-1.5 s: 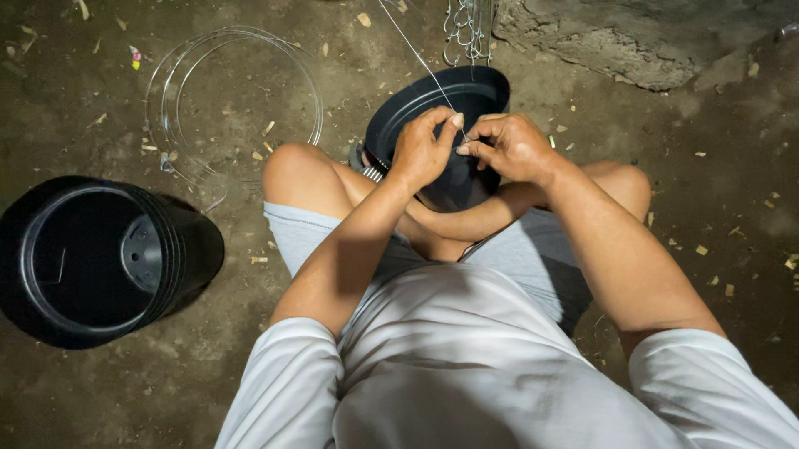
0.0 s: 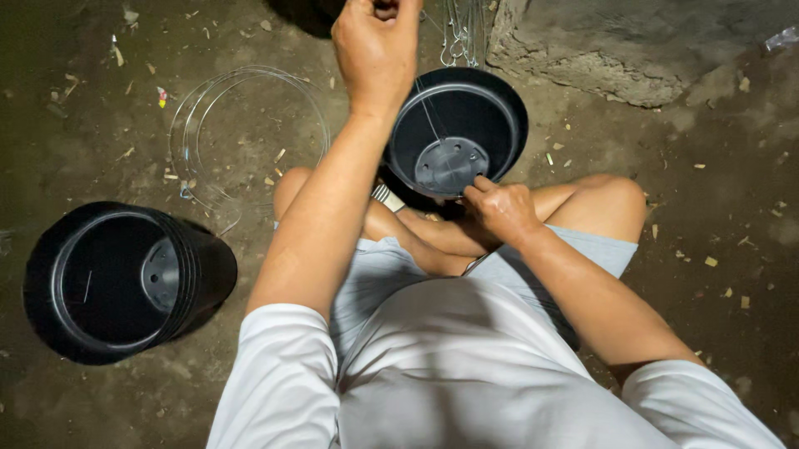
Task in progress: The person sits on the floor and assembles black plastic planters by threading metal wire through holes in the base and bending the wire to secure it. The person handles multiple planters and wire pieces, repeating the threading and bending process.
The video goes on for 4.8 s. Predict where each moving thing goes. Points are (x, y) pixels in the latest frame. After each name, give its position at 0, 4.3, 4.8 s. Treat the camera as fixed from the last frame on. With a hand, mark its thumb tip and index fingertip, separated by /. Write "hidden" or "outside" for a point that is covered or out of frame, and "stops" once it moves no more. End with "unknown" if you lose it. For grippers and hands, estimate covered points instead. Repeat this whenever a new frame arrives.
black plastic planter: (456, 135) (91, 290) (100, 274)
right hand: (462, 201)/(474, 199) (202, 291)/(149, 303) (446, 177)/(442, 152)

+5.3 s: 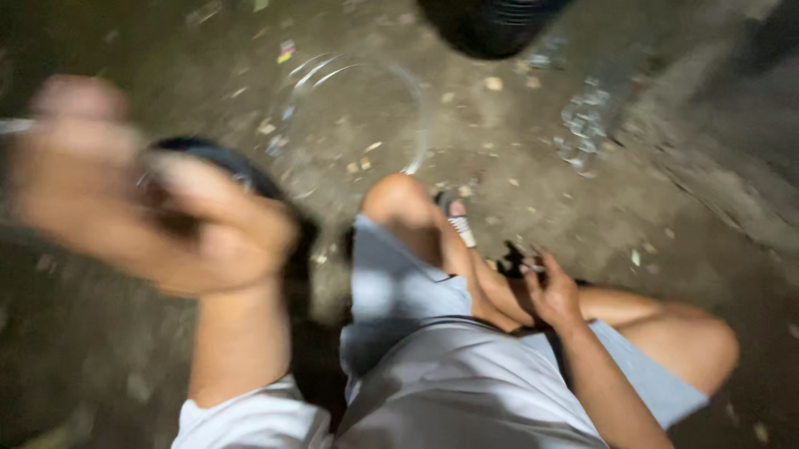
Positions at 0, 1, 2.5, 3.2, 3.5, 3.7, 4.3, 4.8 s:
left hand: (164, 128)/(131, 141) outside (33, 169)/outside (114, 168)/(59, 126) (134, 169)/(94, 127) (151, 169)/(115, 129) (167, 164)/(120, 121) (178, 147)/(121, 99)
right hand: (526, 271)/(535, 250) (516, 255)/(518, 239) (527, 256)/(528, 242) (526, 263)/(528, 249) (526, 262)/(530, 249) (526, 261)/(530, 249) (522, 260)/(527, 244) (512, 259)/(515, 249)

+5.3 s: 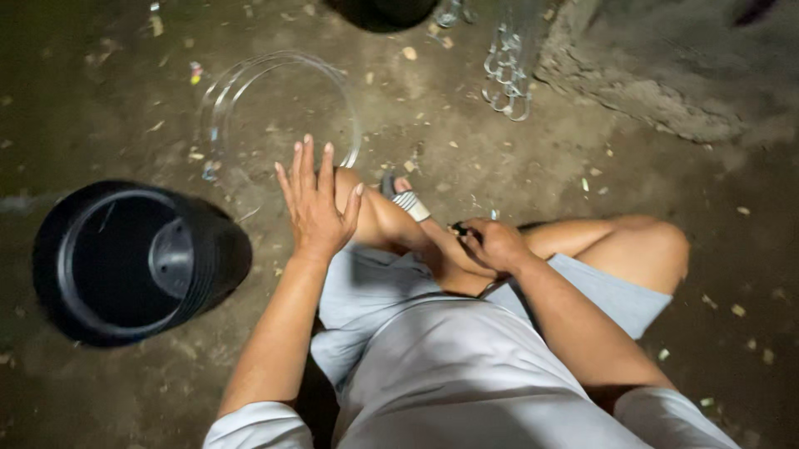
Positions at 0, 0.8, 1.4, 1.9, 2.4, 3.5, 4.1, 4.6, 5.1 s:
black plastic planter: hidden hidden outside outside hidden (463, 118) stops
wire hanger with hook: hidden hidden hidden hidden hidden (538, 57) (539, 61) (571, 73) (524, 128)
left hand: (359, 187)/(326, 145) (374, 175)/(351, 142) (380, 181)/(360, 156) (377, 181)/(355, 163) (382, 179)/(358, 163) (378, 175)/(359, 156) (380, 181)/(352, 164) (379, 176)/(359, 164) (514, 209)/(525, 204)
right hand: (466, 238)/(463, 227) (477, 114)/(483, 100) outside outside unknown

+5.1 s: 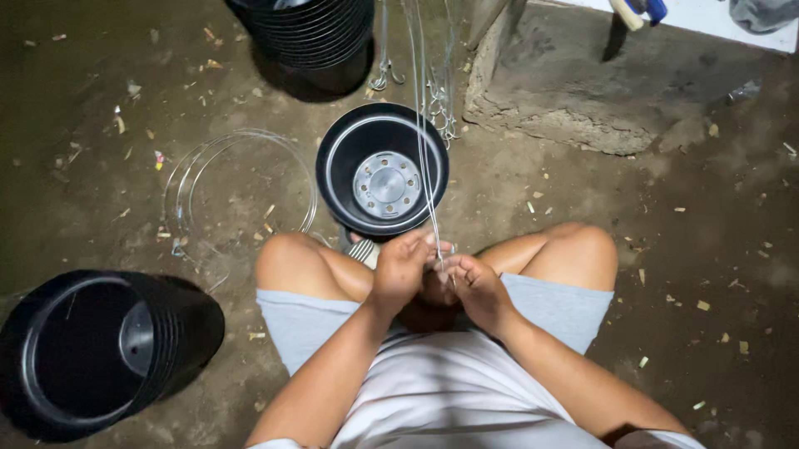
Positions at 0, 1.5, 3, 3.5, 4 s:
wire hanger with hook: (424, 168) (273, 172) (358, 284) (348, 289) (351, 295)
left hand: (432, 240)/(443, 233) (195, 136)/(201, 119) (428, 241)/(433, 238) (425, 245)/(426, 236) (434, 257)/(437, 248)
right hand: (450, 275)/(440, 272) (435, 280)/(429, 281) (448, 223)/(444, 223) (450, 223)/(449, 210) (454, 253)/(452, 240)

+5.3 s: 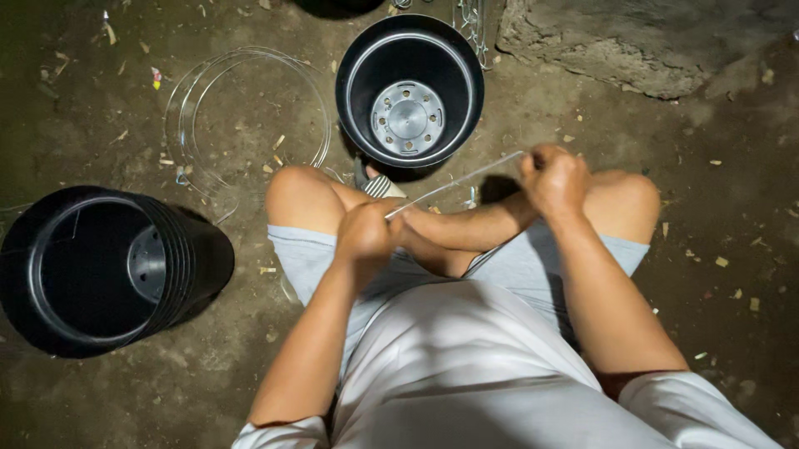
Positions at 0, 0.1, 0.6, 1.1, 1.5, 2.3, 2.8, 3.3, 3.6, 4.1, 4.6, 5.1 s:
wire hanger with hook: (443, 187) (464, 173) (455, 194) (428, 154) (421, 153) (406, 164) (401, 154) (401, 139) (405, 136) (423, 134) (445, 117) outside
left hand: (401, 215)/(406, 205) (384, 211)/(390, 200) (417, 198)/(422, 170) (378, 144)/(375, 118) (383, 137)/(379, 124) (361, 127)/(354, 111) (357, 128)/(351, 115) (357, 127)/(352, 112) (363, 121)/(359, 105) (382, 123)/(374, 85) (399, 97)/(389, 65) outside/(406, 6)
right hand: (522, 154)/(530, 151) (533, 156)/(540, 148) (436, 189)/(434, 178) (446, 172)/(436, 162) (444, 161)/(431, 153) (418, 143)/(419, 145) (423, 128)/(426, 131) (430, 119)/(435, 123) (438, 112)/(444, 115) (435, 102)/(437, 101) (493, 137)/(490, 130) (654, 42)/(649, 40)

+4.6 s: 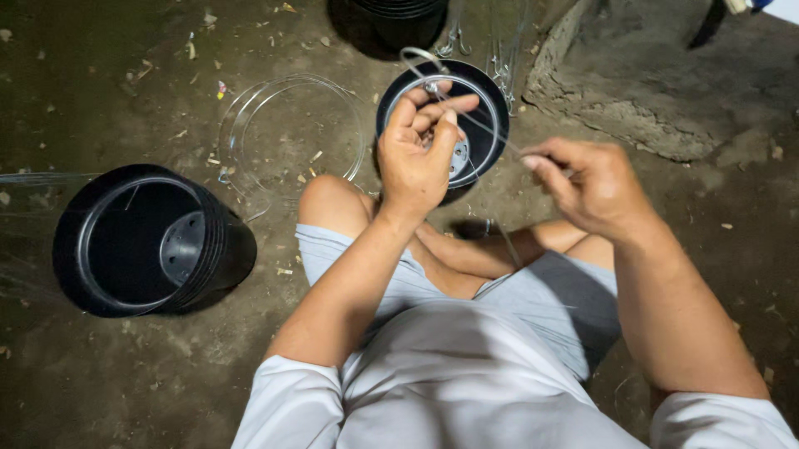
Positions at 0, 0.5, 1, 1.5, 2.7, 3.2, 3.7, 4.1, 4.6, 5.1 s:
wire hanger with hook: (489, 137) (606, 39) (553, 39) (425, 61) (395, 105) (406, 106) (434, 118) (436, 141) (416, 197) (406, 190)
left hand: (453, 114)/(449, 86) (498, 8)/(479, 35) outside (382, 1)/outside (359, 77)/(354, 81) (389, 79)/(369, 65) (442, 129)/(409, 85) (449, 163)/(416, 115) (442, 218)/(392, 180) (462, 211)/(463, 186)
right hand: (530, 162)/(527, 156) (686, 96)/(682, 93) (714, 131)/(710, 115) (590, 122)/(604, 80) (491, 213)/(497, 202) (489, 219)/(492, 219) (511, 212)/(511, 205) (513, 212)/(511, 214) (512, 214)/(509, 215) (511, 220)/(512, 216)

